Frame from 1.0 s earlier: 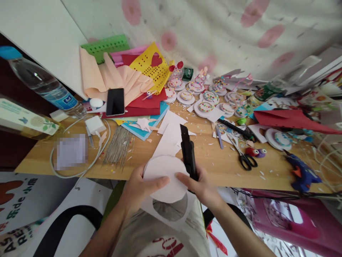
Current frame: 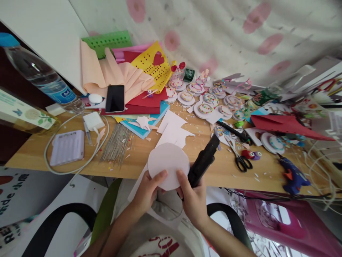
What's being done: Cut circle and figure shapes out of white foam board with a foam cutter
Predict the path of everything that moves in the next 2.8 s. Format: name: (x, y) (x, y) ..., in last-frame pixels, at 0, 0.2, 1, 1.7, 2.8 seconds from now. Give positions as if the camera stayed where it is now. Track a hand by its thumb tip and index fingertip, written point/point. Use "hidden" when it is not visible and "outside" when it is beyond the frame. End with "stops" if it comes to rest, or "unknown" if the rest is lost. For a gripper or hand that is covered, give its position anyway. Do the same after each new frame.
stacked white foam discs: (168, 166) (163, 168) (162, 180) (158, 173) (158, 181)
black utility knife: (203, 161) (197, 167) (202, 158) (190, 174) (195, 163)
left hand: (169, 172)/(168, 174) (166, 176)/(165, 183) (155, 180)/(147, 202) (155, 177)/(145, 199) (150, 187)/(146, 209)
right hand: (178, 171)/(182, 170) (176, 176)/(178, 174) (200, 165)/(204, 166) (188, 183)/(194, 176) (193, 170)/(196, 166)

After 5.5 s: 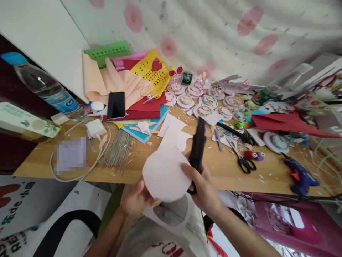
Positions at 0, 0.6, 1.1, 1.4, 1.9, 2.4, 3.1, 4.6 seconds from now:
stacked white foam discs: (167, 174) (156, 172) (148, 172) (149, 184) (149, 186) (162, 179) (148, 170) (151, 180)
black utility knife: (197, 150) (184, 152) (184, 189) (205, 159) (192, 165) (186, 155) (178, 188) (186, 188)
right hand: (178, 165)/(182, 165) (181, 166)/(182, 169) (182, 198)/(188, 187) (200, 165)/(205, 164) (192, 175)/(197, 171) (173, 171)/(175, 167) (180, 196)/(187, 188) (187, 198)/(192, 187)

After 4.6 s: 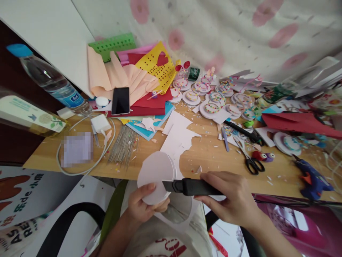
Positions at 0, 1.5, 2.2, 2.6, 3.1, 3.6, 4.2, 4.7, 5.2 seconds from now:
stacked white foam discs: (157, 177) (169, 162) (168, 161) (169, 162) (169, 162) (170, 161) (165, 162) (168, 163) (165, 154)
black utility knife: (192, 187) (190, 147) (189, 178) (189, 179) (191, 182) (193, 177) (210, 151) (185, 141) (187, 138)
left hand: (156, 182)/(149, 205) (167, 165)/(175, 152) (168, 168)/(171, 152) (169, 169)/(171, 153) (168, 169)/(171, 152) (168, 167)/(173, 150) (169, 163)/(171, 152) (168, 168)/(176, 153) (167, 156)/(167, 158)
right hand: (194, 197)/(198, 186) (181, 154)/(177, 148) (193, 185)/(192, 166) (195, 188)/(192, 168) (198, 192)/(194, 169) (198, 189)/(195, 169) (209, 161)/(209, 156) (179, 146)/(177, 149) (181, 145)/(180, 149)

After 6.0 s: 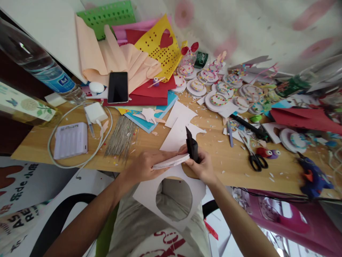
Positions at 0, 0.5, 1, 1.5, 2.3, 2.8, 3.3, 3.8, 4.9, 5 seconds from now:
black utility knife: (192, 146) (187, 146) (187, 174) (191, 176) (194, 174) (197, 171) (192, 175) (189, 177) (192, 176) (199, 162)
left hand: (168, 165)/(179, 155) (171, 163)/(177, 153) (167, 162)/(169, 162) (167, 164)/(169, 154) (168, 163)/(171, 157) (167, 163)/(171, 152) (167, 163)/(169, 151) (168, 163)/(169, 153) (169, 163)/(171, 152) (169, 164)/(172, 153)
right hand: (185, 161)/(181, 156) (183, 156)/(180, 150) (196, 186)/(193, 164) (200, 186)/(196, 164) (201, 187)/(198, 164) (205, 182)/(200, 161) (202, 187)/(198, 165) (199, 189)/(194, 168) (201, 185)/(199, 163) (204, 176)/(203, 157)

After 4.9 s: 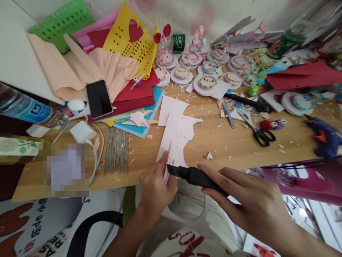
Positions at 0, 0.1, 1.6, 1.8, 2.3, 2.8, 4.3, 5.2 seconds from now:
stacked white foam discs: (169, 161) (174, 165) (169, 163) (169, 163) (170, 163) (170, 165) (170, 170) (186, 180)
black utility knife: (196, 177) (200, 159) (194, 175) (193, 175) (198, 158) (194, 172) (201, 167) (196, 144)
left hand: (170, 167)/(169, 154) (170, 168)/(171, 155) (169, 166)/(170, 157) (169, 167)/(170, 158) (170, 165)/(170, 155) (168, 169)/(171, 163) (168, 172)/(171, 159) (172, 182)/(189, 166)
right hand: (207, 184)/(200, 161) (208, 174)/(203, 153) (209, 183)/(198, 162) (205, 185)/(195, 163) (207, 160)/(203, 143) (206, 182)/(194, 160) (212, 175)/(196, 157) (191, 158)/(189, 157)

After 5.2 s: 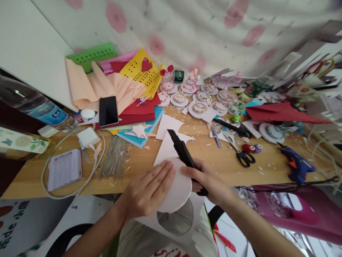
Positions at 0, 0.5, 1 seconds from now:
stacked white foam discs: (174, 186) (158, 180) (161, 191)
black utility knife: (185, 156) (185, 167) (189, 162)
left hand: (162, 187)/(178, 173) (156, 187)/(158, 172) (161, 193)/(156, 198)
right hand: (180, 166)/(179, 167) (173, 178)/(177, 178) (175, 179)/(177, 173)

